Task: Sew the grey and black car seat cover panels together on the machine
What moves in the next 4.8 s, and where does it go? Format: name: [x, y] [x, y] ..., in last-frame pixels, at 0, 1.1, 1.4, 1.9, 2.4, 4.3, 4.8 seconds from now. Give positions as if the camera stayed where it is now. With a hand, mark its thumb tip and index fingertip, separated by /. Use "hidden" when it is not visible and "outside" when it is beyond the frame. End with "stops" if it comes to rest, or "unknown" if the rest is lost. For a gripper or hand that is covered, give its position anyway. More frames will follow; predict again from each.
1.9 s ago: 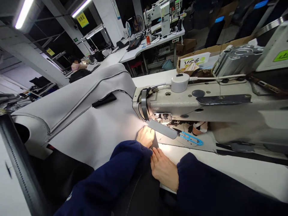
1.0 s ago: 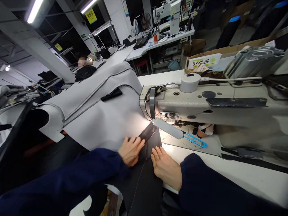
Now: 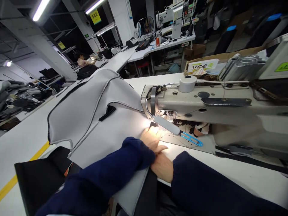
grey and black car seat cover with orange stripe: [101, 127] [102, 127] [101, 127] [101, 128] [104, 123] [109, 109] [109, 113]
left hand: [165, 148]/[159, 137] [155, 143]/[156, 130] [149, 157]/[151, 141] [146, 150]/[151, 140] [149, 144]/[153, 136] unknown
right hand: [149, 161]/[147, 161] [153, 181]/[148, 169] [143, 184]/[137, 179] [141, 179]/[136, 172] [143, 171]/[144, 169] [146, 154]/[143, 148] [138, 173]/[139, 160]

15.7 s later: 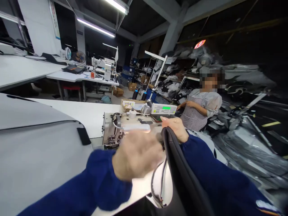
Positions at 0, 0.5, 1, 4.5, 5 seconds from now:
grey and black car seat cover: [180, 177] [148, 203] [140, 186] [158, 172] [157, 181]
left hand: [158, 153]/[158, 148] [144, 158]/[147, 140] [135, 151]/[143, 144] [146, 154]/[142, 156] [144, 153]/[145, 151]

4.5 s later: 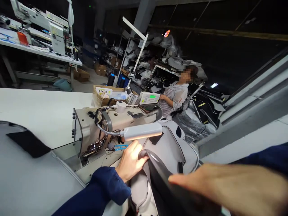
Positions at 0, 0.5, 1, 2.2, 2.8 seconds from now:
grey and black car seat cover: [164, 168] [168, 181] [172, 195] [177, 178] [176, 180]
left hand: [146, 152]/[141, 155] [145, 152]/[146, 150] [155, 163]/[159, 151] [156, 177]/[164, 179] [153, 182]/[159, 185]

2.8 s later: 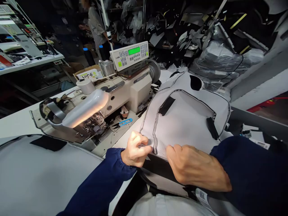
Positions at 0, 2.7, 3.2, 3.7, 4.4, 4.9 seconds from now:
grey gooseneck LED lamp: [86, 109] [86, 109] [86, 109] [86, 109] [103, 121] [106, 123]

